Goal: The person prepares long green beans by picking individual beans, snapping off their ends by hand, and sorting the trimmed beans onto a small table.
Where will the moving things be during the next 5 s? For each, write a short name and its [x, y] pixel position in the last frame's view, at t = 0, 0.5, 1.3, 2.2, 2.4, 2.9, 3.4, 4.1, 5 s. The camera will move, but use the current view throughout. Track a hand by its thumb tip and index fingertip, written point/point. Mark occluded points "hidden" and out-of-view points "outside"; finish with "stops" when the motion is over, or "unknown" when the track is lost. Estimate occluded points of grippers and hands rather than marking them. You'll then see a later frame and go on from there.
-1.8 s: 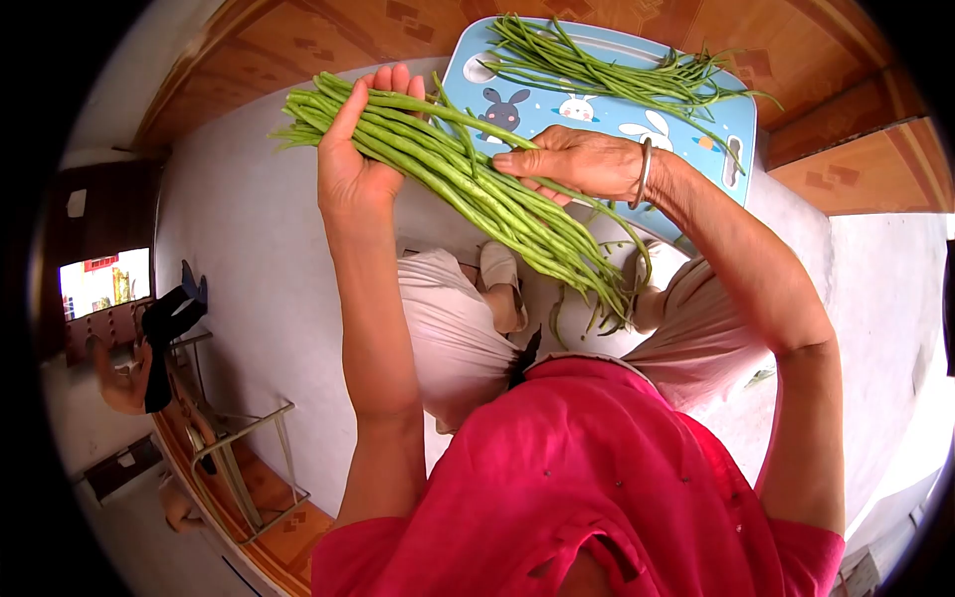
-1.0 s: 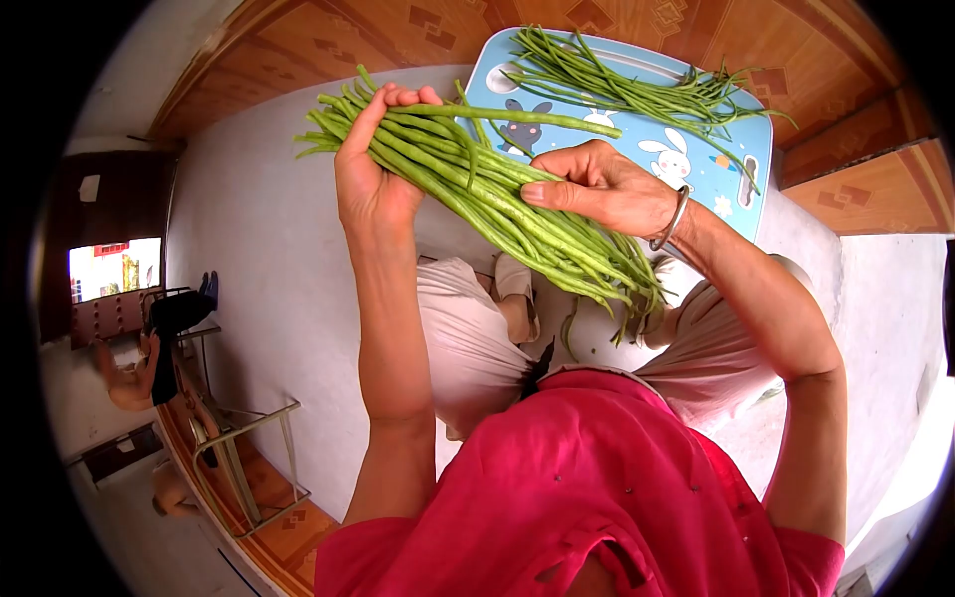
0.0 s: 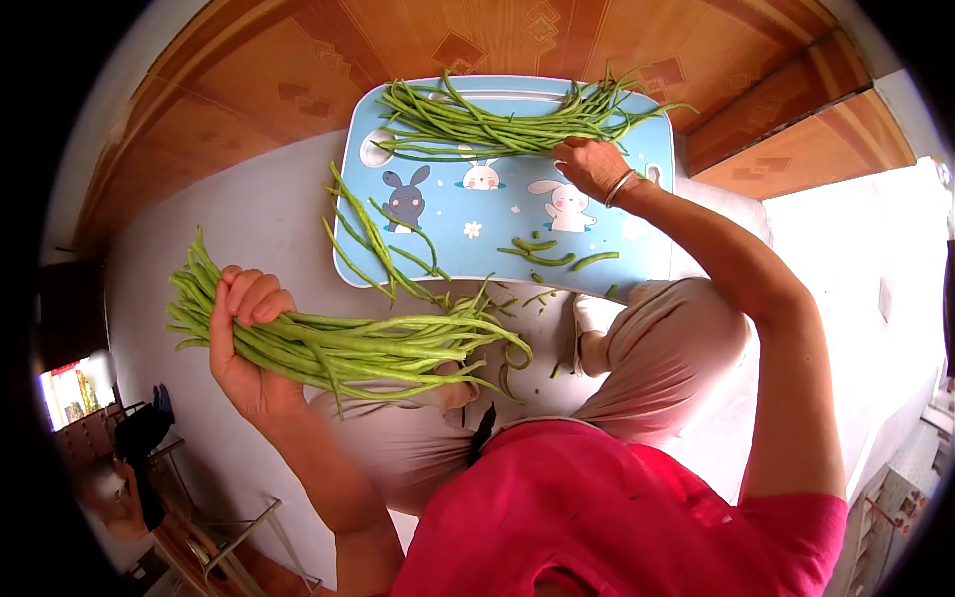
bunch of long green beans: [336, 348] [333, 334] [344, 307] [342, 298] [341, 296] [339, 295] [351, 288] [353, 284] [336, 279]
thin long green bean: hidden hidden hidden hidden [517, 113] [534, 94] [538, 98] [533, 89] hidden
left hand: [220, 286]/[220, 283] [228, 275]/[226, 278] [244, 249]/[240, 255] unknown
right hand: [561, 162]/[564, 159] [585, 122]/[585, 117] [590, 131]/[591, 126] [552, 112]/[553, 106] [531, 118]/[531, 112] [549, 106]/[548, 103] [554, 110]/[553, 104] [548, 88]/[550, 81] [567, 111]/[567, 107]

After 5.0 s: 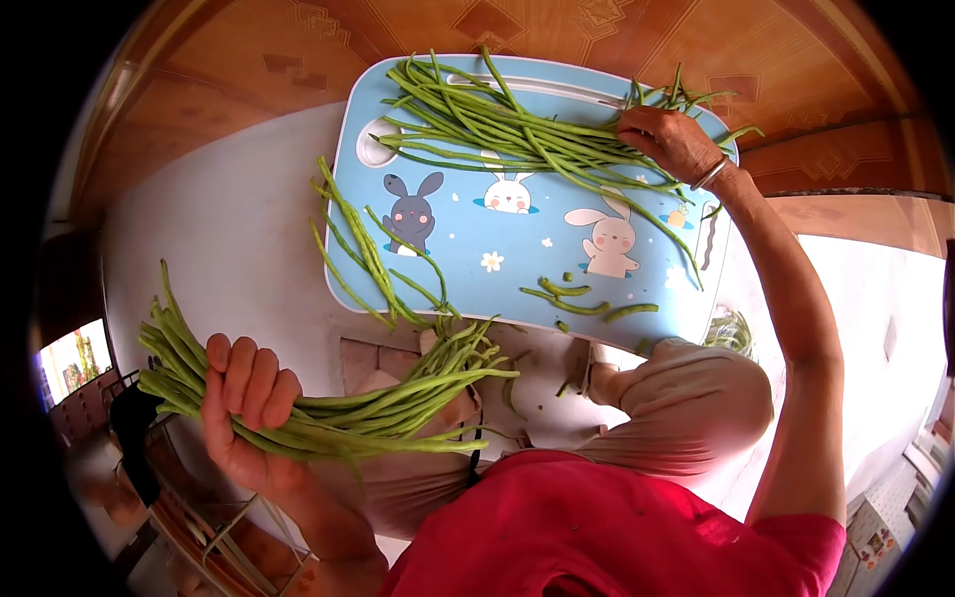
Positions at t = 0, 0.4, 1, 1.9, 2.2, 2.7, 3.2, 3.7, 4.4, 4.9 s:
bunch of long green beans: [325, 422] [309, 434] [300, 446] hidden [782, 175] [592, 153] [594, 149] [537, 129] [546, 143] [546, 143]
long green bean with curled tail: hidden hidden hidden [882, 137] [919, 195] [711, 214] [636, 237] [613, 196] [621, 217] [673, 202]
right hand: [625, 135]/[626, 128] [623, 148]/[624, 141] [544, 123]/[550, 116] [890, 129]/[874, 115] [926, 189]/[913, 174] [705, 224]/[713, 219] [639, 245]/[628, 217] [625, 204]/[614, 179] [635, 226]/[618, 201] [697, 223]/[684, 196]

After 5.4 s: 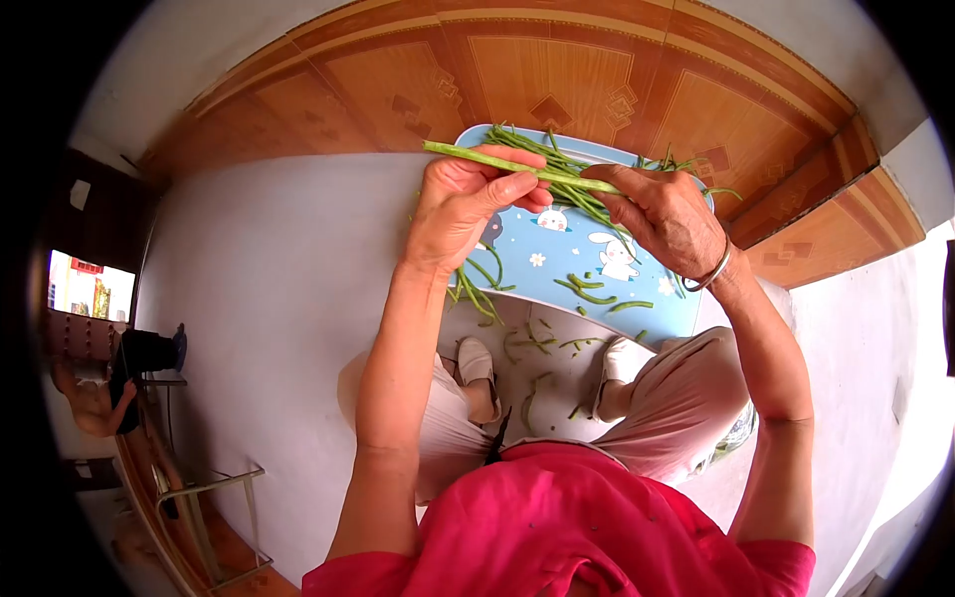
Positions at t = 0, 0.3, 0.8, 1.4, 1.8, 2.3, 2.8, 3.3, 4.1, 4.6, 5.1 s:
long green bean with curled tail: [575, 181] [506, 221] [481, 251] [497, 276] [497, 273] [511, 281] [516, 278] [520, 295] [509, 302] [521, 320] [498, 306]
snapped green bean segment: hidden hidden hidden hidden hidden hidden hidden hidden hidden [577, 245] [528, 249]
left hand: [526, 179]/[540, 162] [451, 224]/[468, 200] [431, 228]/[453, 212] [468, 224]/[480, 230] [467, 230]/[480, 233] [488, 241]/[509, 229] [522, 259]/[539, 261] [535, 283]/[544, 284] [526, 270]/[537, 274] [516, 264]/[532, 268] [524, 259]/[530, 260]
right hand: [612, 199]/[596, 175] [547, 234]/[530, 199] [497, 278]/[503, 258] [496, 280]/[498, 277] [499, 281]/[509, 281] [509, 290]/[517, 287] [570, 235]/[553, 217] [572, 265]/[561, 254] [553, 264]/[546, 249] [570, 199]/[554, 206] [558, 220]/[543, 216]

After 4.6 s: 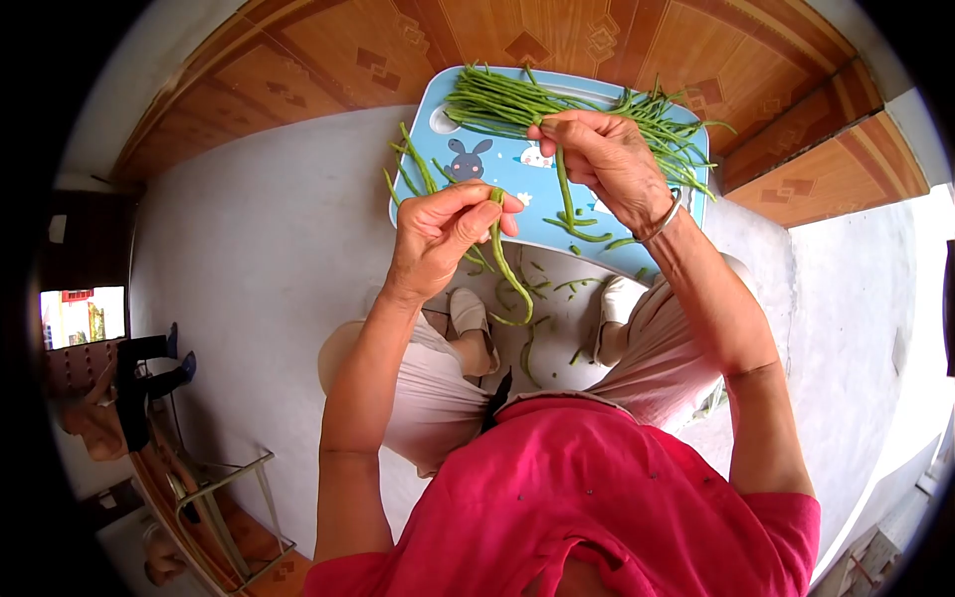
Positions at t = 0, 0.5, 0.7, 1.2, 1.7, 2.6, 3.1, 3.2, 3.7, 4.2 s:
long green bean with curled tail: [506, 269] [479, 255] [491, 263] [501, 253] [484, 239] [452, 209] [461, 209] [482, 232] [573, 167] [566, 145]
snapped green bean segment: [564, 179] [508, 186] [509, 189] [496, 197] [479, 195] [406, 164] [436, 174] [448, 173] [483, 201] hidden
left hand: [494, 205]/[513, 208] [504, 199]/[511, 200] [504, 202]/[511, 209] [504, 188]/[513, 195] [474, 179]/[491, 175] [385, 147]/[406, 141] [419, 153]/[434, 147] [429, 152]/[443, 148] [485, 170]/[483, 169] [547, 167]/[570, 170]
right hand: [552, 128]/[534, 137] [540, 152]/[522, 149] [545, 170]/[525, 147] [524, 178]/[529, 172] [537, 208]/[517, 197] [529, 260]/[552, 254] [495, 230]/[499, 213] [491, 251]/[505, 243] [576, 113]/[554, 134] [598, 93]/[583, 108]

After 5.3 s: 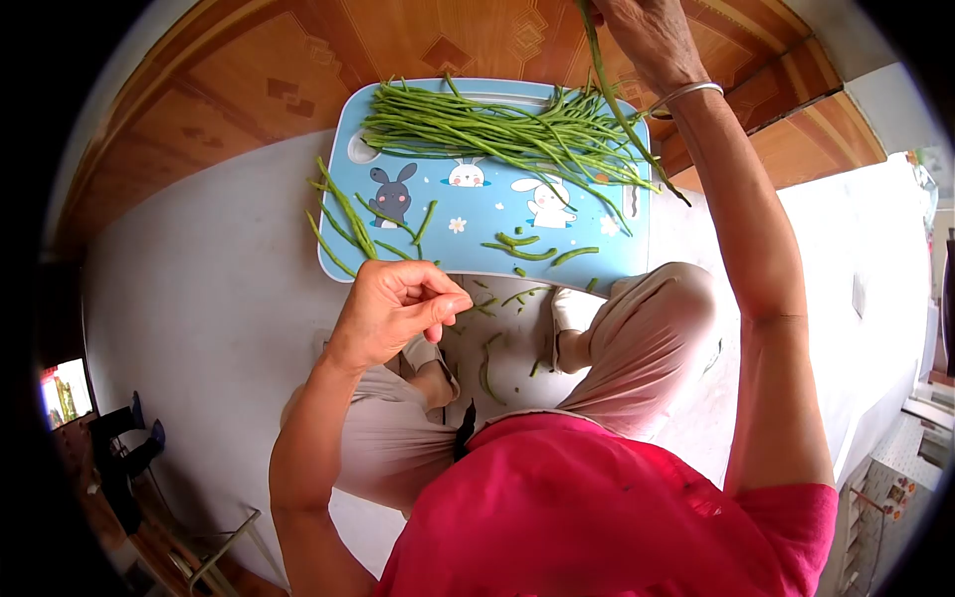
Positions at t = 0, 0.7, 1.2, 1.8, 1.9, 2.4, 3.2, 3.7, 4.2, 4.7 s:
short green bean piece: [573, 254] [573, 254] [573, 254] [547, 231] [520, 230] [491, 202] [491, 202] [491, 202] [491, 202] hidden
short green bean piece: [531, 255] [531, 255] [531, 255] [531, 255] [531, 255] [524, 253] [504, 224] [501, 249] [479, 237] [488, 199]
left hand: [460, 300]/[462, 302] [470, 325]/[458, 321] [494, 368]/[486, 364] [516, 365]/[502, 363] [516, 364]/[503, 362] [510, 362]/[498, 358] [484, 307]/[476, 308] [459, 255]/[471, 227] [451, 226]/[458, 216] [463, 206]/[467, 203]
right hand: outside [435, 106]/[436, 105] [478, 204]/[485, 185] [549, 244]/[555, 234] [538, 241]/[542, 230] [538, 261]/[540, 243] [513, 226]/[509, 237] [499, 241]/[500, 262] [478, 235]/[479, 252] [492, 197]/[486, 209]

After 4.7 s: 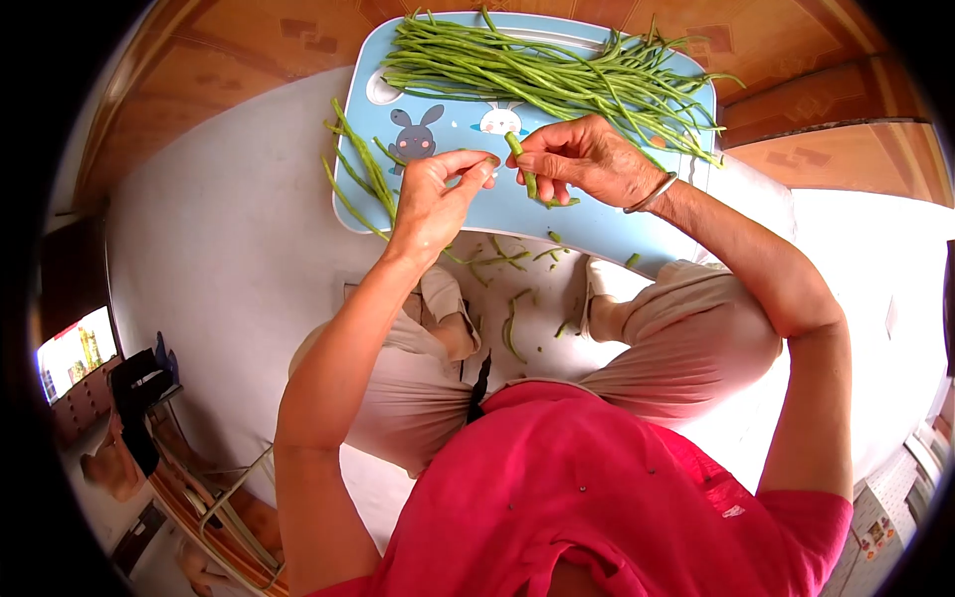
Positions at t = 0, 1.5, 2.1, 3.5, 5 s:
short green bean piece: [521, 161] [526, 142] [524, 132] hidden hidden
left hand: [489, 167]/[496, 162] [458, 136]/[464, 134] [492, 146]/[495, 142] [429, 142]/[435, 149] [259, 191]/[260, 184]
right hand: [524, 162]/[516, 174] [544, 161]/[544, 164] [546, 162]/[546, 158] [556, 250]/[540, 230] [427, 188]/[429, 188]

